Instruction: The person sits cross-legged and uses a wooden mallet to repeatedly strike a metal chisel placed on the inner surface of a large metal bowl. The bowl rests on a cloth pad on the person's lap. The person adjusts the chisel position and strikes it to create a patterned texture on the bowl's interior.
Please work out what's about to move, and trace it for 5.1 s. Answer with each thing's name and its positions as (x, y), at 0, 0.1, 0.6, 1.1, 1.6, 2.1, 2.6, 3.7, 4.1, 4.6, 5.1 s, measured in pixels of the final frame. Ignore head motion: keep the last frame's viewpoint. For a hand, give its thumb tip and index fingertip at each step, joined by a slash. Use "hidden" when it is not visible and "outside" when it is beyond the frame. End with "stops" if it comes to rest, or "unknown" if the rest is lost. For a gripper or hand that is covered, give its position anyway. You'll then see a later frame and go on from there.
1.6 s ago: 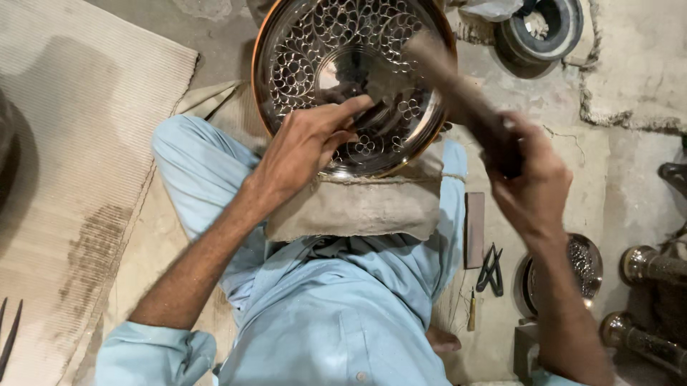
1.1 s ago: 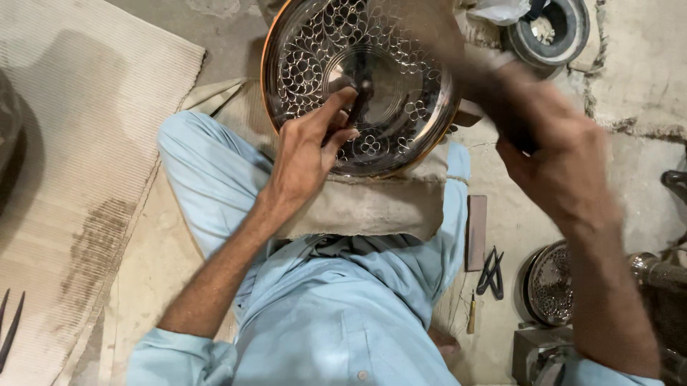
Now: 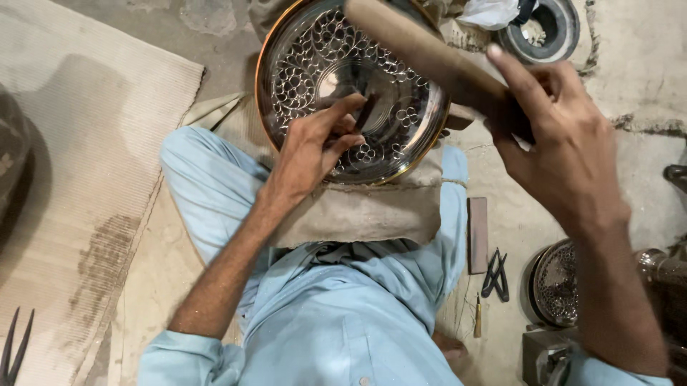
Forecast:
wooden mallet stick: (464, 77) (476, 104) (471, 127) (472, 128) (468, 128) (459, 148) (457, 162) (496, 86) (469, 105) (475, 104) (472, 118)
dark metal chisel: (365, 114) (370, 116) (371, 119) (375, 120) (373, 121) (382, 131) (389, 142) (356, 121) (343, 121) (331, 119) (363, 117)
left hand: (362, 137)/(365, 96) (361, 140)/(372, 96) (361, 143)/(375, 102) (362, 143)/(374, 102) (356, 143)/(373, 108) (355, 152)/(384, 112) (355, 147)/(395, 132) (345, 146)/(355, 106) (337, 145)/(337, 105) (343, 144)/(326, 108) (356, 144)/(363, 102)
right hand: (495, 126)/(500, 64) (500, 126)/(494, 79) (493, 145)/(484, 105) (506, 150)/(488, 111) (498, 152)/(489, 121) (489, 179)/(487, 146) (478, 188)/(480, 168) (484, 137)/(511, 89) (488, 115)/(452, 81) (494, 112)/(452, 77) (498, 147)/(481, 104)

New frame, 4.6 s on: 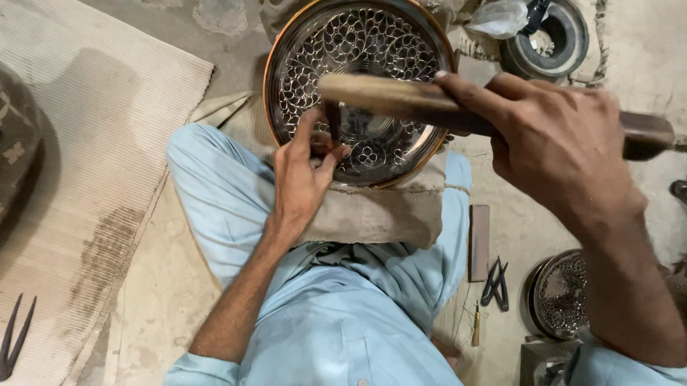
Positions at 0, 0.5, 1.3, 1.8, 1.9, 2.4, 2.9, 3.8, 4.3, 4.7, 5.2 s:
wooden mallet stick: (478, 112) (476, 126) (472, 120) (468, 126) (503, 106) (505, 148) (485, 198) (509, 153) (511, 111) (466, 130) (468, 112)
dark metal chisel: (334, 124) (365, 123) (369, 126) (375, 126) (373, 132) (376, 141) (388, 153) (362, 122) (371, 129) (367, 128) (345, 125)
left hand: (345, 149)/(329, 113) (358, 149)/(365, 108) (355, 151)/(367, 108) (355, 155)/(370, 113) (361, 155)/(374, 114) (357, 158)/(384, 119) (358, 154)/(397, 137) (355, 148)/(359, 105) (356, 151)/(374, 113) (352, 152)/(365, 117) (339, 151)/(338, 108)
right hand: (497, 120)/(455, 84) (501, 155)/(484, 111) (507, 150)/(497, 106) (498, 163)/(497, 114) (484, 167)/(514, 115) (480, 189)/(503, 154) (470, 198)/(469, 192) (529, 171)/(511, 133) (502, 157)/(538, 109) (490, 155)/(478, 116) (500, 121)/(469, 88)

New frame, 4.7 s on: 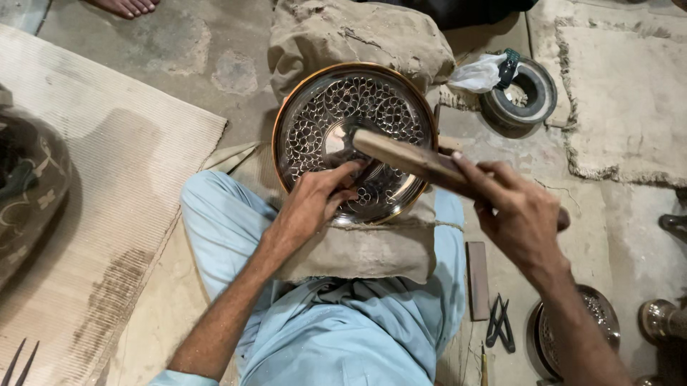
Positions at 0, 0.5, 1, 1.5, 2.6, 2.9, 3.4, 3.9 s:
wooden mallet stick: (451, 175) (449, 159) (461, 161) (451, 156) (456, 137) (446, 172) (445, 171) (443, 192)
dark metal chisel: (364, 174) (345, 171) (344, 174) (356, 175) (357, 177) (358, 179) (359, 177) (365, 189)
left hand: (351, 195)/(362, 165) (339, 193)/(338, 158) (343, 193)/(340, 159) (352, 196)/(351, 160) (354, 198)/(352, 161) (350, 198)/(354, 166) (353, 201)/(352, 166) (353, 204)/(371, 175)
right hand: (474, 196)/(459, 163) (478, 166)/(447, 139) (485, 174)/(454, 146) (483, 186)/(472, 143) (485, 182)/(483, 140) (475, 187)/(449, 154) (474, 193)/(457, 160) (473, 216)/(458, 177)

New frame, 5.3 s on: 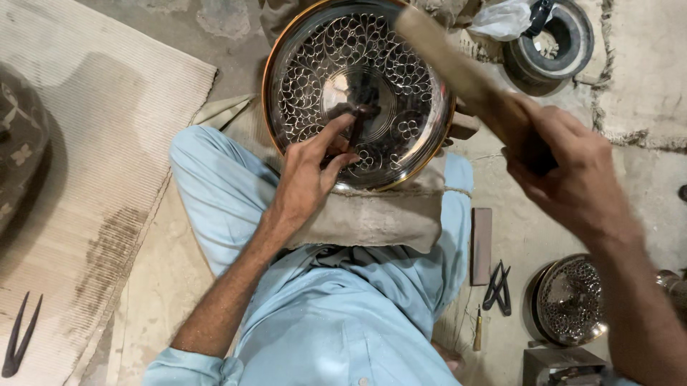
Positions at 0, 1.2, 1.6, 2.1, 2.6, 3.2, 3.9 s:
wooden mallet stick: (488, 102) (458, 66) (476, 105) (456, 72) (468, 70) (470, 130) (462, 201)
dark metal chisel: (355, 131) (334, 136) (338, 132) (337, 134) (352, 135) (369, 136) (391, 176)
left hand: (352, 156)/(352, 116) (348, 160)/(325, 123) (349, 157)/(332, 120) (354, 158)/(331, 121) (355, 159)/(347, 121) (361, 162)/(362, 124) (369, 194)/(402, 168)
right hand: (511, 159)/(519, 103) (484, 99)/(470, 36) (508, 118)/(469, 79) (496, 113)/(476, 48) (492, 127)/(490, 53) (501, 157)/(485, 111) (477, 227)/(490, 208)

